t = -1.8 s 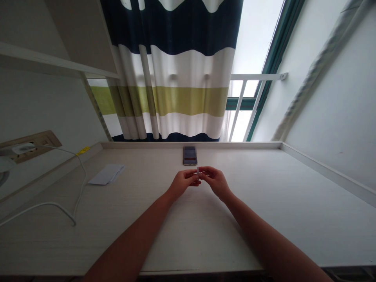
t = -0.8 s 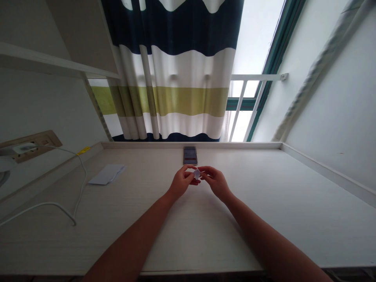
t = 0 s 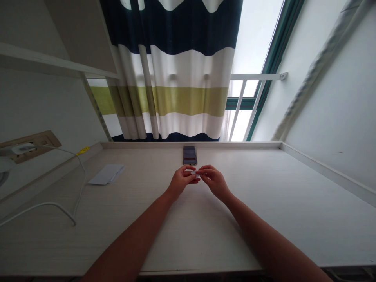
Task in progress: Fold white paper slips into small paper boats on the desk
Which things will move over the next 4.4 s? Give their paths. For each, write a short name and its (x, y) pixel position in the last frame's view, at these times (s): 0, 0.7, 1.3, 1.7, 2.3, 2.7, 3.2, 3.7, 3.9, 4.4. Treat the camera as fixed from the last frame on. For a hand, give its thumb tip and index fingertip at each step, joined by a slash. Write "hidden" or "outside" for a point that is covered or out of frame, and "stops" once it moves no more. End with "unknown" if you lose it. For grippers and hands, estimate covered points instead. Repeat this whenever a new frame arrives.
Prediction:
left hand: (199, 174)/(196, 170) (201, 179)/(198, 176) (202, 178)/(197, 178) (201, 177)/(199, 177) (198, 173)/(198, 175) (198, 173)/(198, 176) (198, 173)/(198, 174) (192, 168)/(192, 168) (191, 167)/(190, 167) (190, 165)/(188, 166)
right hand: (200, 175)/(196, 174) (198, 176)/(198, 172) (198, 176)/(200, 176) (199, 175)/(198, 175) (198, 174)/(198, 174) (198, 174)/(198, 176) (199, 174)/(198, 174) (201, 171)/(203, 172) (202, 171)/(205, 171) (204, 168)/(207, 170)

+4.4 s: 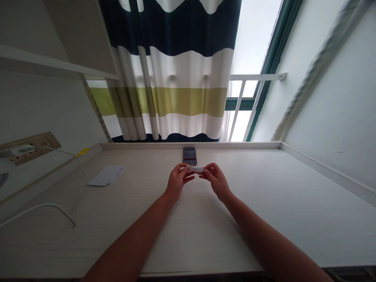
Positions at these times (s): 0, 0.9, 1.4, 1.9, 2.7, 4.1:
left hand: (190, 166)/(188, 167) (197, 173)/(196, 169) (198, 174)/(197, 170) (197, 173)/(196, 171) (197, 174)/(197, 175) (196, 172)/(195, 175)
right hand: (203, 169)/(207, 170) (199, 174)/(200, 171) stops

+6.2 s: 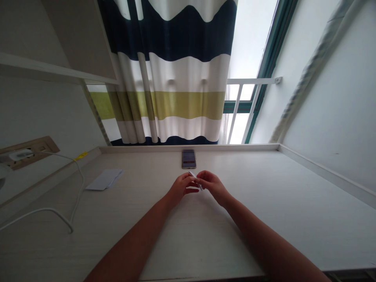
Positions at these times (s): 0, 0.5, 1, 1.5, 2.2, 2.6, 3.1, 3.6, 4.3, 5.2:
folded white paper boat: (196, 180) (198, 179) (198, 180) (196, 182) (195, 183) (197, 181) (198, 177) (196, 168) (232, 165) (279, 181)
left hand: (196, 177)/(197, 179) (197, 177)/(200, 178) (197, 181)/(199, 179) (197, 182)/(198, 180) (196, 181)/(197, 181) (196, 179)/(197, 180) (193, 175)/(198, 178) (192, 171)/(195, 172) (228, 165)/(229, 169) (270, 178)/(268, 178)
right hand: (196, 179)/(197, 179) (200, 176)/(199, 178) (200, 175)/(199, 178) (199, 177)/(198, 178) (198, 178)/(199, 180) (200, 176)/(199, 178) (201, 174)/(198, 174) (201, 170)/(200, 168) (236, 168)/(235, 167) (284, 185)/(284, 182)

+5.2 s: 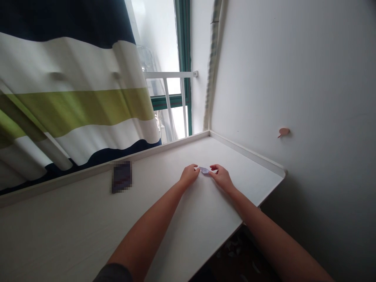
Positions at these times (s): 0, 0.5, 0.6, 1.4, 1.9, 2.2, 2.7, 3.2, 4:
flat white paper slip: outside outside outside outside outside outside outside outside (111, 195)
left hand: (200, 169)/(200, 169) (166, 173)/(165, 173) (148, 179)/(146, 179) outside outside outside outside outside (101, 200)/(103, 201)
right hand: (208, 172)/(209, 168) (176, 167)/(177, 166) (160, 170)/(161, 169) outside/(3, 257) (5, 267)/(4, 267) (4, 267)/outside (6, 265)/(1, 267) outside/(1, 255) (117, 195)/(124, 195)

